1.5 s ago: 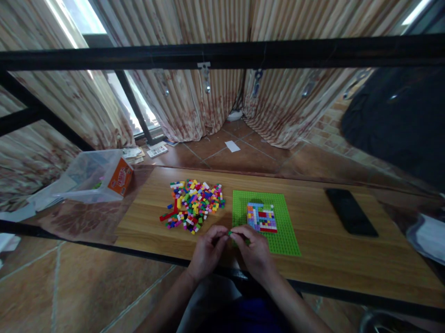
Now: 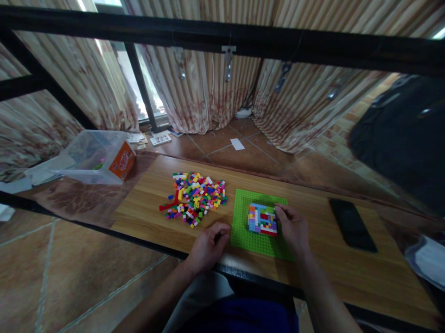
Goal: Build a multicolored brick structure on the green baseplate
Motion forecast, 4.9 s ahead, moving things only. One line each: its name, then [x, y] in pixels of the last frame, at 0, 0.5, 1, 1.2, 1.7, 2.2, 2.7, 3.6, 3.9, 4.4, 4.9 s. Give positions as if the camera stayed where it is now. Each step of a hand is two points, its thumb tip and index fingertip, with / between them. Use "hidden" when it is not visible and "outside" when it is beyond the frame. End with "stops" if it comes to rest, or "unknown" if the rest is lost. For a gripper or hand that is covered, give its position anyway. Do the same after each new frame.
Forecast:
left hand: [228, 236]/[231, 235] [228, 235]/[231, 237] [222, 208]/[224, 203] [226, 205]/[226, 200] [233, 204]/[235, 207] [263, 211]/[273, 204] [263, 210]/[269, 200] [264, 205]/[268, 207] [265, 205]/[269, 207] [224, 200]/[227, 196] [228, 199]/[230, 199]
right hand: [276, 207]/[274, 206] [275, 207]/[272, 209] [294, 210]/[283, 209] [289, 210]/[279, 210] [287, 210]/[277, 210] [286, 211]/[276, 210] [283, 211]/[275, 211] stops

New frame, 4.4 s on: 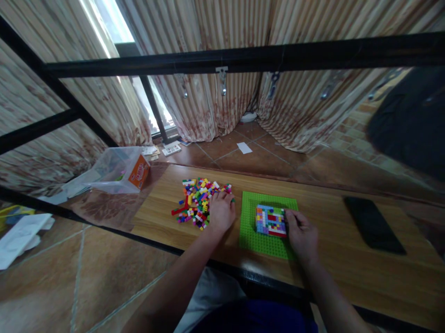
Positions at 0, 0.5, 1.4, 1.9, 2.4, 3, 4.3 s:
left hand: [231, 203]/[234, 199] [235, 202]/[237, 202] [268, 210]/[271, 211] [266, 209]/[270, 210] [266, 208]/[268, 202] [266, 209]/[267, 203] [228, 202]/[227, 201]

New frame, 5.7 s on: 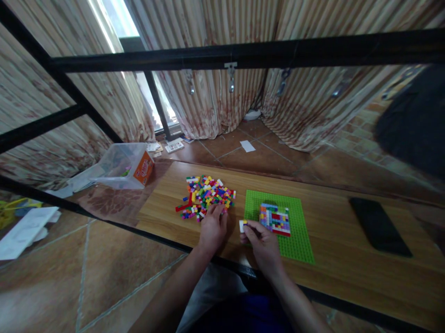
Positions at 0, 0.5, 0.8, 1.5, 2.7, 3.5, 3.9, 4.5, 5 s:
white brick: [242, 226] [237, 225] [239, 226] [236, 228] [232, 227] [237, 235] stops
small magenta brick: hidden hidden [246, 228] [242, 231] [237, 229] [237, 228] [238, 227] [263, 210] [264, 210]
left hand: [224, 212]/[228, 208] [243, 224]/[241, 227] [250, 230]/[246, 232] [243, 231]/[239, 233] [241, 229]/[237, 230] stops
right hand: [244, 226]/[242, 225] [245, 230]/[243, 229] [248, 233]/[245, 234] [277, 211]/[273, 210] [269, 207]/[269, 208] [240, 228]/[236, 231] [244, 227]/[241, 229] [266, 207]/[264, 208] [267, 212]/[264, 210]

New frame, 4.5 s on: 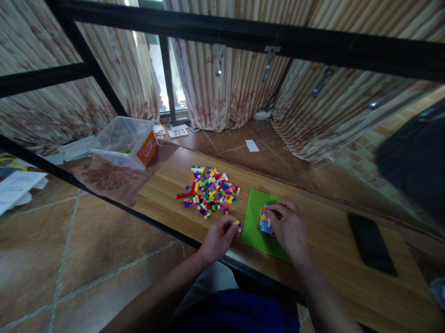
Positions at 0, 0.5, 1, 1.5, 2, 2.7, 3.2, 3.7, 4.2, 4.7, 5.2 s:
small dark purple brick: hidden hidden [240, 224] [241, 224] [245, 223] [264, 210] [267, 207] stops
left hand: [240, 224]/[238, 229] [240, 225]/[238, 229] [238, 222]/[238, 228] [241, 224]/[241, 228] [240, 224]/[239, 228] [239, 225]/[239, 229] [239, 225]/[239, 230] [239, 225]/[239, 229] [238, 225]/[239, 228] [242, 233]/[242, 222] [242, 232]/[242, 228]
right hand: [270, 209]/[267, 209] [271, 213]/[266, 211] [270, 215]/[265, 209] [242, 225]/[238, 225] [249, 225]/[245, 224] [268, 211]/[266, 210] [272, 215]/[266, 208] [273, 219]/[266, 208] [273, 217]/[266, 206] [244, 228]/[239, 223] [245, 229]/[238, 231]

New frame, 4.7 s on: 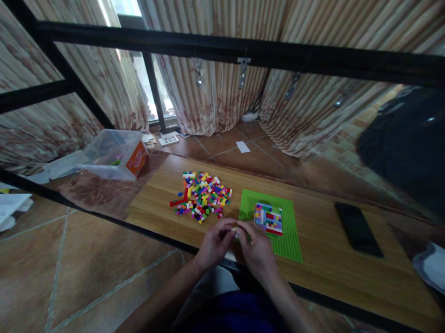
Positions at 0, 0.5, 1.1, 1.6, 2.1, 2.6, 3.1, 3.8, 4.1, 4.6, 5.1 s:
white brick: [236, 235] [236, 234] [236, 233] [236, 233] [236, 234] [236, 233] [235, 232] [234, 227] [233, 229] [271, 215] [255, 223]
small yellow brick: [235, 228] [234, 230] [280, 215] hidden hidden hidden hidden hidden hidden hidden hidden
right hand: [237, 229]/[233, 225] [238, 229]/[233, 232] [282, 215]/[279, 214] [280, 214]/[281, 209] [283, 213]/[286, 200] [279, 214]/[285, 203] [284, 209]/[283, 207] [258, 223]/[254, 218] [237, 231]/[233, 228] [276, 219]/[271, 217] [261, 227]/[255, 223]

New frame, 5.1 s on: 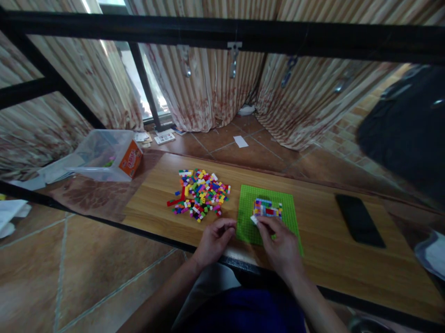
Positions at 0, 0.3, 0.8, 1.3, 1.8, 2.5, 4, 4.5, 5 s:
white brick: [254, 219] [228, 213] [216, 207] hidden hidden hidden hidden hidden hidden
small dark blue brick: hidden hidden hidden hidden hidden hidden hidden [217, 215] [223, 224]
left hand: [235, 229]/[238, 225] [221, 230]/[225, 225] [184, 201]/[184, 196] [185, 198]/[191, 194] [185, 195]/[190, 190] [195, 195]/[199, 193] [208, 221]/[211, 213] [220, 218]/[220, 220] [224, 227]/[226, 227]
right hand: [260, 223]/[255, 220] [232, 216]/[226, 215] [220, 208]/[215, 208] [210, 198]/[205, 197] [205, 200]/[203, 197] [212, 201]/[210, 195] [232, 203]/[227, 204] [220, 219]/[212, 216] [230, 222]/[226, 218]

